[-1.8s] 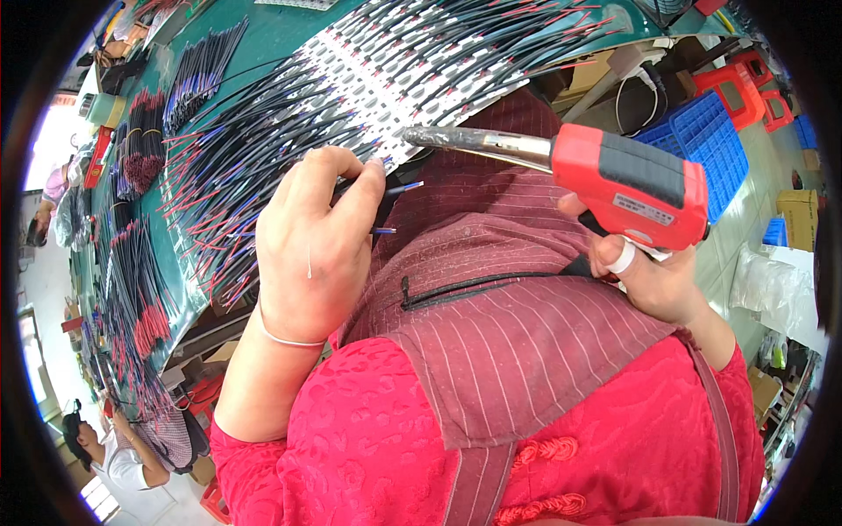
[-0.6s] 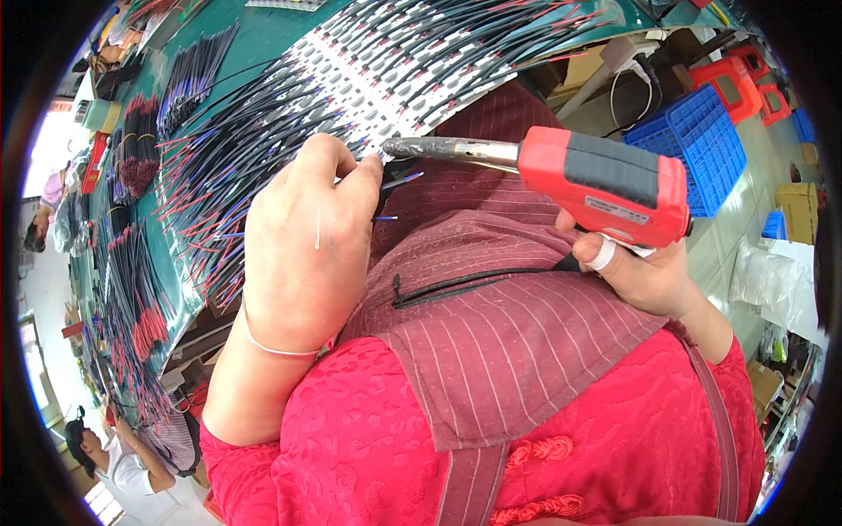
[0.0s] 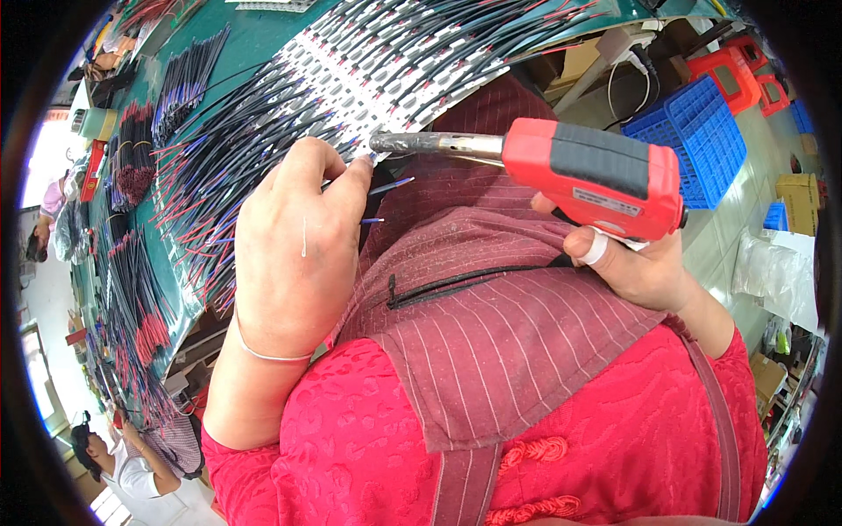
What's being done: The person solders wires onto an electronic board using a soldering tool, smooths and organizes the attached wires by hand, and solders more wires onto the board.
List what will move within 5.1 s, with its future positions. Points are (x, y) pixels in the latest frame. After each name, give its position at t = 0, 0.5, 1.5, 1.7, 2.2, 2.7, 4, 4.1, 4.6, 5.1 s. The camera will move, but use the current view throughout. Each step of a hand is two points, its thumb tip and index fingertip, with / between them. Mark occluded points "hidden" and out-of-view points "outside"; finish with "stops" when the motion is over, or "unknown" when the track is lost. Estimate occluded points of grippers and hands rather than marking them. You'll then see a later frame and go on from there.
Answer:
red soldering gun: (581, 172) (572, 185) (590, 179) (583, 179) (579, 183) (589, 185) (568, 189) (565, 194) (563, 189) (584, 182)
few blue-tipped black wires: (355, 200) (359, 201) (345, 203) (344, 206) (357, 211) stops
right hand: (565, 249)/(558, 184) (562, 249)/(554, 197) (575, 252)/(565, 187) (566, 256)/(559, 195) (561, 263)/(557, 210) (569, 258)/(564, 197) (557, 255)/(553, 199) (558, 259)/(554, 205) (553, 262)/(549, 214) (566, 253)/(562, 196)

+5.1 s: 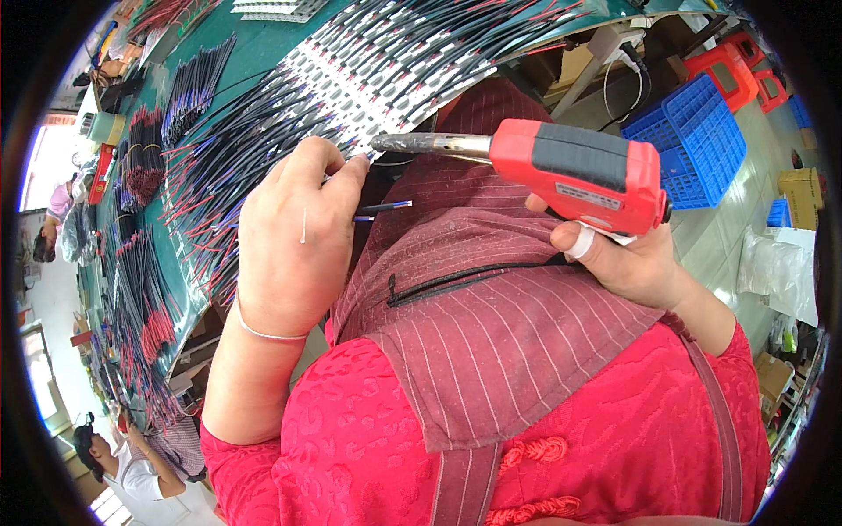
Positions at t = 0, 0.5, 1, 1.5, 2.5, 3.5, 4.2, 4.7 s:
few blue-tipped black wires: (357, 212) (362, 209) (366, 214) (362, 208) (357, 211) (351, 212) (346, 221) (323, 234)
left hand: (332, 199)/(360, 160) (342, 202)/(365, 162) (348, 210)/(363, 165) (345, 206)/(362, 160) (336, 200)/(362, 163) (340, 193)/(362, 162) (338, 199)/(358, 166) (299, 215)/(344, 165)
right hand: (554, 240)/(548, 186) (545, 244)/(542, 199) (546, 240)/(544, 205) (552, 244)/(546, 192) (560, 244)/(555, 198) (550, 245)/(551, 196) (562, 241)/(557, 181) (563, 233)/(555, 170)

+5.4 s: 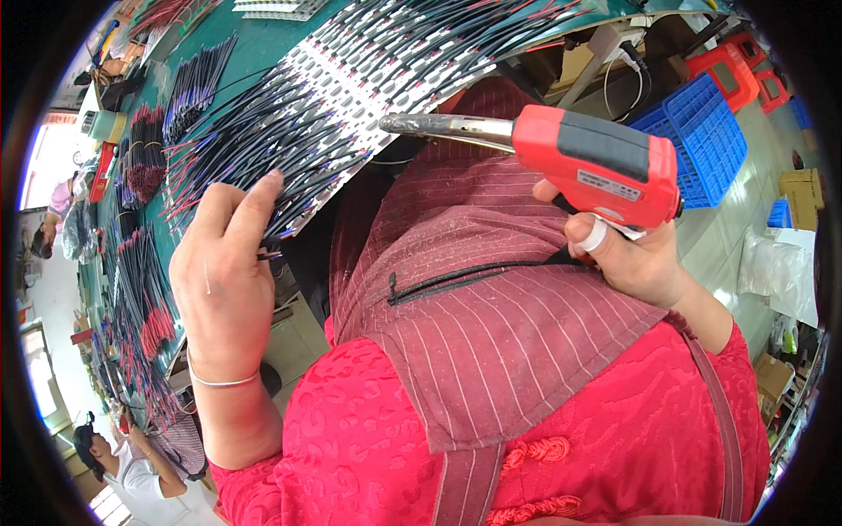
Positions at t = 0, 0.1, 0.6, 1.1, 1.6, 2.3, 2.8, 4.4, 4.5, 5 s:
red soldering gun: (589, 159) (596, 156) (611, 126) (599, 6) outside outside outside outside stops
few blue-tipped black wires: (261, 252) (244, 254) (203, 213) (140, 175) (201, 57) hidden hidden hidden hidden hidden
left hand: (236, 237)/(269, 178) (224, 243)/(252, 187) (207, 208)/(199, 163) (150, 198)/(151, 157) (197, 53)/(201, 36) (358, 43)/(341, 9) (305, 87)/(290, 37) (307, 74)/(300, 62) (309, 69)/(302, 61) (341, 107)/(332, 57)
right hand: (567, 232)/(559, 170) (568, 229)/(562, 166) (590, 189)/(570, 146) (604, 34)/(568, 27) (623, 11)/(578, 3) outside outside stops

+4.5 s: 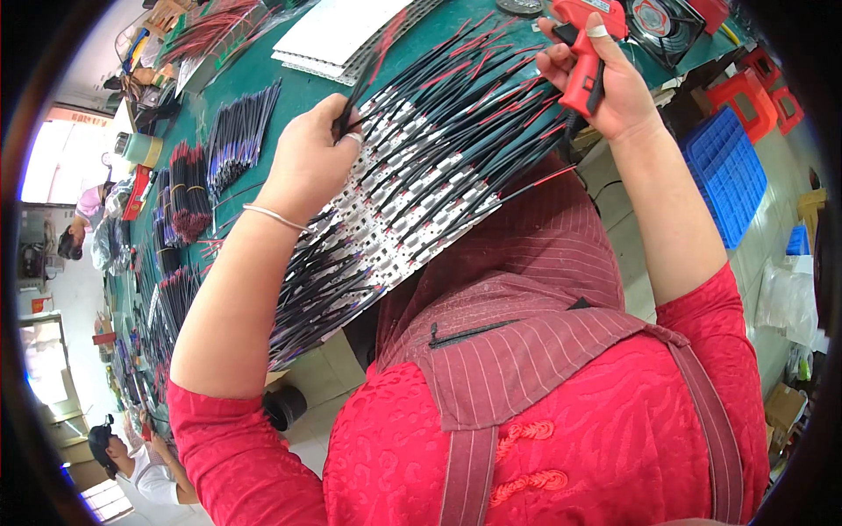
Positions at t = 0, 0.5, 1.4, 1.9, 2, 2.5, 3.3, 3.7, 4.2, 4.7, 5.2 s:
red soldering gun: (587, 21) (587, 28) (585, 39) (586, 44) (587, 47) (583, 49) (584, 30) (583, 28) (584, 44) (581, 46) (580, 55)
left hand: (356, 139)/(349, 130) (391, 187)/(381, 134) (376, 187)/(387, 151) (376, 182)/(385, 145) (373, 182)/(385, 145) (336, 180)/(342, 166) (237, 268)/(248, 252) (291, 213)/(299, 169) (338, 203)/(316, 148) (427, 245)/(418, 172) (425, 231)/(409, 179)

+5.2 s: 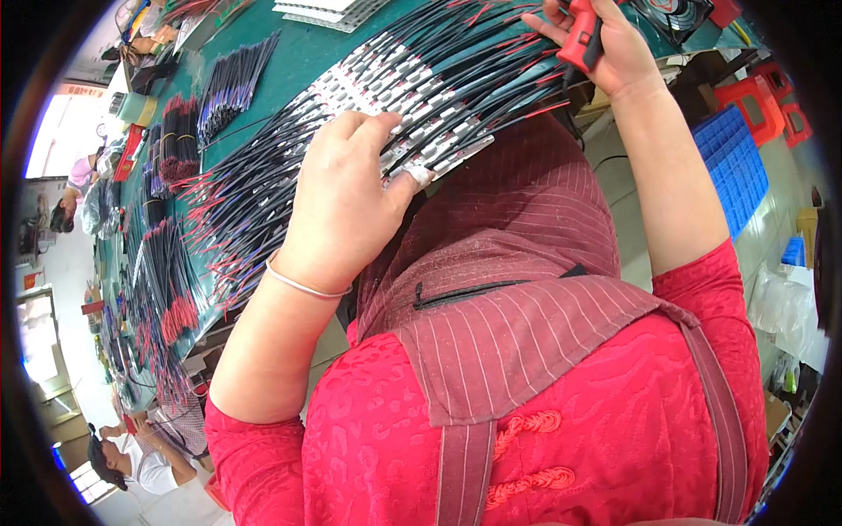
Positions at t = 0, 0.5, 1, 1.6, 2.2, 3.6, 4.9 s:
red soldering gun: (584, 18) (584, 23) (586, 27) (587, 19) (589, 4) outside outside
bunch of blue-tipped black wires: hidden hidden hidden hidden hidden (229, 77) (263, 53)
left hand: (414, 171)/(400, 116) (395, 164)/(400, 129) (399, 159)/(407, 134) (283, 230)/(287, 224) (208, 261)/(190, 217) (344, 153)/(305, 104) (265, 68)/(256, 64)

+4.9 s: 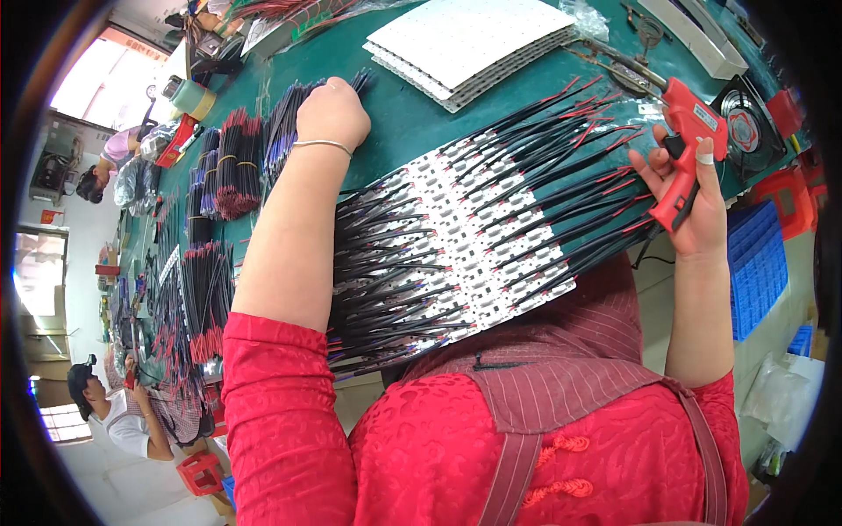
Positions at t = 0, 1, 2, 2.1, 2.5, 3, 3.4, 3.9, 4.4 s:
red soldering gun: (689, 121) (692, 119) (692, 121) (693, 122) (694, 123) (697, 125) (709, 153) (589, 184) (558, 189)
bunch of blue-tipped black wires: (345, 92) (325, 81) (342, 87) (342, 85) (338, 91) (354, 73) (361, 184) stops
left hand: (345, 111)/(334, 101) (326, 88)/(317, 83) (352, 57)/(360, 47) (350, 58)/(362, 45) (358, 63)/(362, 49) (373, 71)/(370, 62) (376, 185)/(406, 162) (386, 181)/(399, 171) (380, 184)/(399, 173)
right hand: (711, 142)/(668, 116) (713, 140)/(672, 116) (711, 140)/(670, 117) (712, 141)/(671, 118) (712, 143)/(671, 118) (713, 143)/(673, 121) (731, 187)/(682, 157) (580, 245)/(568, 203) (544, 260)/(544, 201)

